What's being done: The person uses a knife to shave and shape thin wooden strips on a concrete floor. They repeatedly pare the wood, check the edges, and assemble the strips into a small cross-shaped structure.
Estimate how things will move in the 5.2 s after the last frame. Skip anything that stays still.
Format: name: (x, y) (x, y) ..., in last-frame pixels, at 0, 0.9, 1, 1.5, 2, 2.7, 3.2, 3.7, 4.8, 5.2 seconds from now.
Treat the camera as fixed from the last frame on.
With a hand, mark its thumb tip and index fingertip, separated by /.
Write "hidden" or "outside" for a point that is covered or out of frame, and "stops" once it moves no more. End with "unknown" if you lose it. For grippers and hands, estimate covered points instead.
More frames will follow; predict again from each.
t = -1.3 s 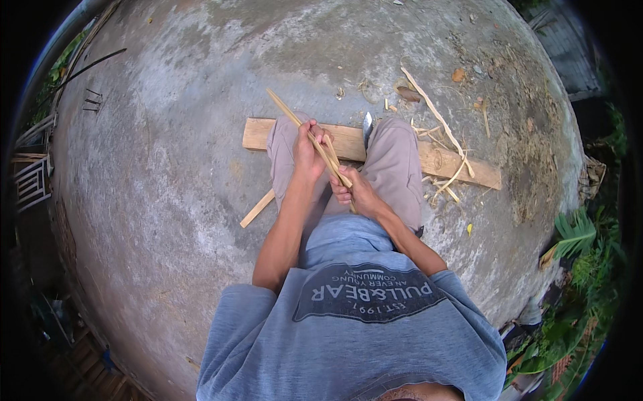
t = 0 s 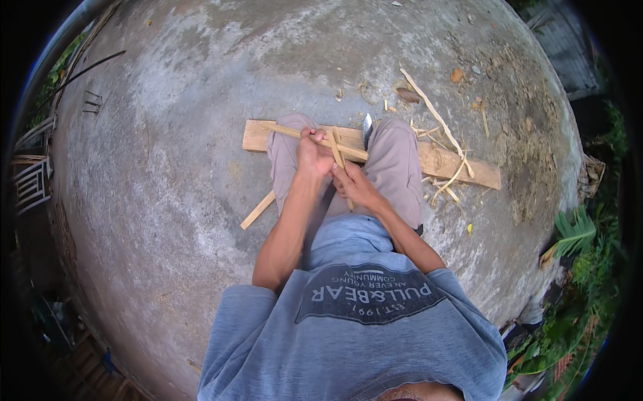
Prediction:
long wooden strip: (318, 141) (317, 151) (317, 151) (303, 139) (299, 132) (315, 142) (315, 142) (309, 152) (324, 152) (325, 154)
short split wooden stick: (341, 168) (341, 178) (341, 178) (340, 177) (343, 177) (335, 162) (341, 169) (340, 162) (352, 170) (356, 173)
left hand: (304, 129)/(311, 133) (309, 138)/(316, 145) (310, 138)/(316, 145) (301, 127)/(313, 139) (298, 125)/(312, 137) (303, 132)/(318, 132) (309, 132)/(328, 136) (309, 140)/(324, 143) (344, 154)/(347, 146) (346, 162)/(348, 153)
right hand: (332, 168)/(330, 176) (350, 169)/(333, 185) (359, 163)/(334, 182) (342, 171)/(338, 189) (340, 172)/(337, 189) (335, 164)/(332, 171) (342, 160)/(336, 174) (343, 160)/(341, 174) (383, 147)/(346, 171) (382, 147)/(355, 176)

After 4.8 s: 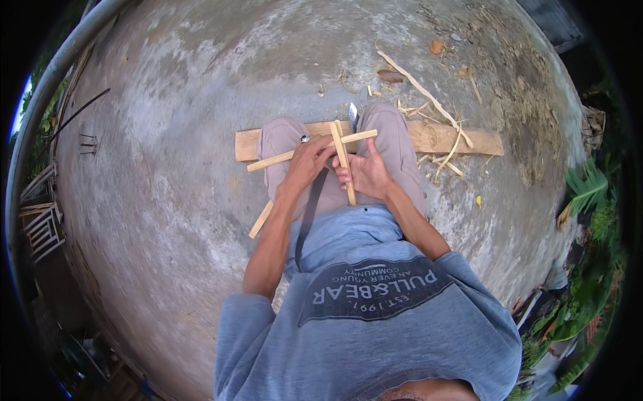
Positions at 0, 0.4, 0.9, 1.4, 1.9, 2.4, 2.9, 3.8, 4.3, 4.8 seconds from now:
long wooden strip: (312, 150) (313, 151) (313, 153) (315, 153) (314, 148) (320, 143) (325, 141) (327, 143) (320, 129) (317, 122)
short split wooden stick: (344, 162) (347, 165) (355, 167) (357, 163) (347, 161) (337, 162) (339, 165) stops
left hand: (333, 149)/(335, 139) (336, 155)/(337, 146) (339, 160)/(338, 149) (332, 148)/(336, 145) (324, 134)/(332, 136) (314, 115)/(331, 133) (315, 114)/(338, 125) (321, 117)/(339, 111) (297, 124)/(311, 119) (306, 108)/(320, 110)
right hand: (371, 134)/(337, 165) (369, 134)/(347, 169) (367, 143)/(356, 170) (366, 144)/(354, 167) (360, 140)/(343, 163) (345, 145)/(334, 172) (358, 140)/(339, 177) (347, 157)/(347, 179) (339, 167)/(343, 181) (337, 168)/(342, 180)

